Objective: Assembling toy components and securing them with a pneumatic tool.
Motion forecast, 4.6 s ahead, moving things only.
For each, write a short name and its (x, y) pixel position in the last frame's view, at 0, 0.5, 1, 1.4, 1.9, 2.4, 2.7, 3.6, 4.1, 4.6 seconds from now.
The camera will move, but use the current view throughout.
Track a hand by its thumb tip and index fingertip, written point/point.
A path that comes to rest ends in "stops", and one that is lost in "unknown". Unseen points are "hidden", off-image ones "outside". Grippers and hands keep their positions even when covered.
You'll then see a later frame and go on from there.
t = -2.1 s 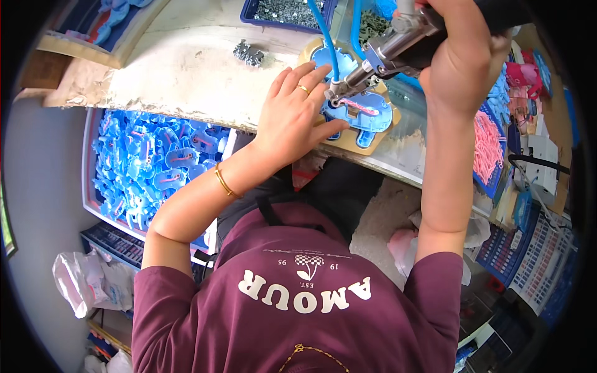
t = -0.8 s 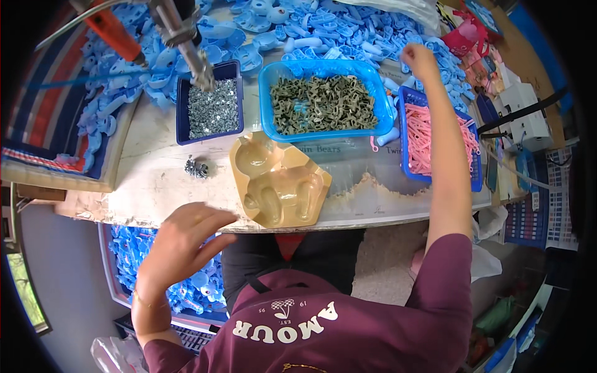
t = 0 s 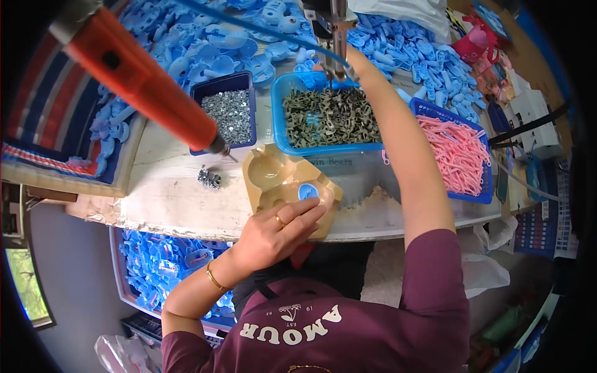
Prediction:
blue toy leg: (308, 194) (271, 208) (281, 221) stops
blue toy leg: hidden hidden (319, 212) (314, 215) (315, 215) (311, 223) stops
blue unicorn body shell: hidden hidden hidden hidden hidden (154, 164) (252, 178) (292, 189) stops
left hand: (308, 227)/(321, 209) (283, 236)/(285, 214) (258, 214)/(257, 198) (171, 109)/(167, 98) (133, 105)/(127, 100) (144, 216)/(151, 202) (235, 225)/(239, 200) (304, 215)/(296, 181) (306, 213)/(300, 181) (302, 213)/(296, 183)
right hand: (316, 62)/(319, 61) (337, 51)/(337, 53) (320, 199)/(314, 200) (319, 202)/(307, 204) (316, 204)/(307, 203) (258, 212)/(251, 173) (280, 218)/(272, 184) (325, 210)/(313, 176) (324, 212)/(314, 178) (349, 137)/(346, 127)

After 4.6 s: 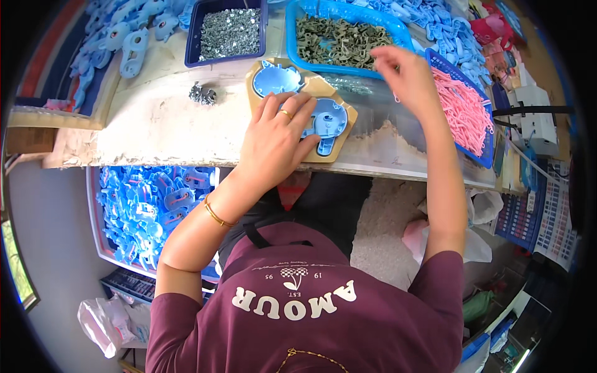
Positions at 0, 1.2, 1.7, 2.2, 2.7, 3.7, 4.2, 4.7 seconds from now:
small grey clip: hidden (373, 71) (311, 101) (322, 116) (315, 123) (317, 122) (313, 130) (294, 121)
pink plastic lever: hidden hidden hidden hidden hidden (341, 122) (333, 133) (308, 120)
left hand: (314, 137)/(313, 101) (341, 116)/(339, 83) (314, 105)/(316, 102) (320, 120)/(321, 114) (308, 119)/(311, 115) (311, 107)/(313, 110) (308, 114)/(313, 116) (268, 89)/(275, 82)
right hand: (372, 70)/(369, 61) (374, 72)/(360, 66) (438, 85)/(437, 80) (448, 86)/(448, 85) (457, 85)/(454, 90) (356, 126)/(360, 121) (344, 134)/(341, 121) (308, 123)/(308, 115)

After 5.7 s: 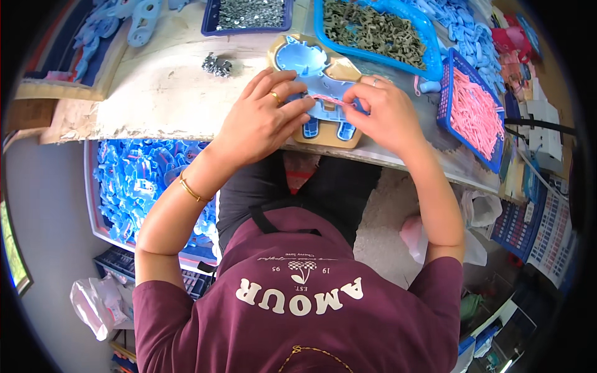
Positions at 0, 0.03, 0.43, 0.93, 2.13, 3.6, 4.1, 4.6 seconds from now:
orange electric screwdriver: hidden hidden hidden outside outside (429, 34) outside outside
blue unicorn body shell: (320, 89) (321, 89) (322, 83) (323, 90) (330, 94) (334, 90) stops
left hand: (305, 117)/(311, 103) (306, 117)/(311, 103) (306, 114)/(311, 99) (254, 46)/(250, 44) (329, 94)/(328, 82) (339, 120)/(341, 104) (320, 125)/(331, 105) (316, 127)/(330, 101)

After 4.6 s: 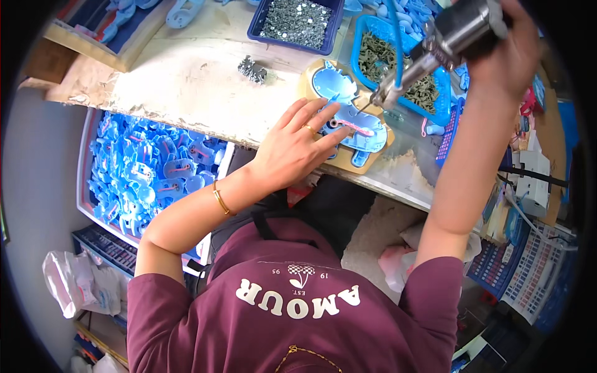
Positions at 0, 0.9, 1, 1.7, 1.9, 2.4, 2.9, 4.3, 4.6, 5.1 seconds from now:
blue toy leg: hidden hidden hidden (457, 82) (464, 84) (434, 141) (356, 134) (330, 140) stops
blue toy leg: hidden hidden hidden hidden hidden hidden hidden (363, 137) (364, 155) (364, 155)
blue unicorn body shell: hidden hidden hidden hidden hidden hidden hidden (181, 7) (248, 89) (339, 110)
left hand: (329, 149)/(347, 128) (326, 144)/(334, 135) (322, 147)/(330, 139) (249, 167)/(261, 133) (341, 159)/(372, 134) (376, 171)/(406, 158) (323, 169)/(343, 149) (174, 38)/(181, 29) (252, 128)/(262, 96) (320, 143)/(326, 92)

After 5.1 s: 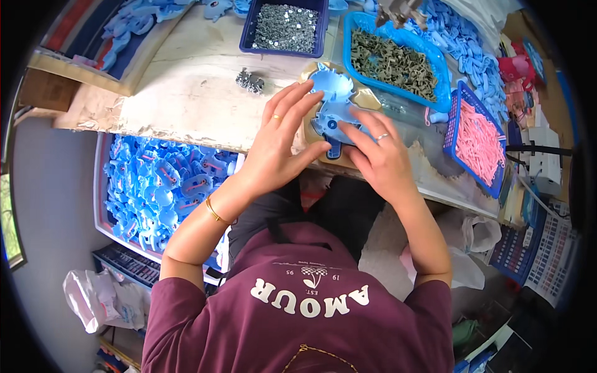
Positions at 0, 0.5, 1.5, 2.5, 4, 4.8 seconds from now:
blue toy leg: (334, 149) (333, 145) (331, 138) (146, 207) hidden hidden
blue toy leg: (364, 151) (364, 151) (364, 148) (372, 140) (379, 139) (366, 154)
blue unicorn body shell: (338, 110) (352, 115) (351, 105) (362, 96) (369, 97) (349, 112)
left hand: (322, 144)/(320, 94) (351, 146)/(363, 104) (331, 166)/(328, 154) (148, 208)/(153, 192) (151, 196)/(156, 192) (299, 195)/(307, 192)
right hand: (354, 150)/(347, 126) (373, 148)/(380, 111) (377, 144)/(381, 105) (395, 126)/(394, 95) (397, 127)/(397, 99) (451, 80)/(449, 75)

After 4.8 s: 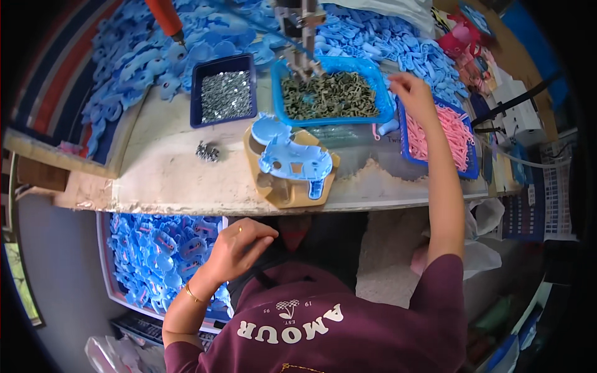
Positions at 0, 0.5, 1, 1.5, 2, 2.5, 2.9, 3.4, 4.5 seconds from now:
blue unicorn body shell: hidden hidden hidden hidden hidden (407, 37) (416, 37) (414, 23) hidden
left hand: (267, 239)/(272, 235) (278, 221)/(284, 216) (251, 190)/(257, 185) (239, 188)/(245, 185) (204, 181)/(209, 176) (208, 175)/(213, 171) (213, 172)/(218, 170) (214, 171)/(220, 169) (221, 172)/(226, 171)
right hand: (391, 84)/(388, 79) (370, 65)/(370, 61) (314, 28)/(324, 13) (369, 37)/(367, 34) (411, 48)/(427, 45) (412, 58)/(416, 46) (432, 49)/(437, 45) (432, 30)/(440, 27) (250, 23)/(240, 12)

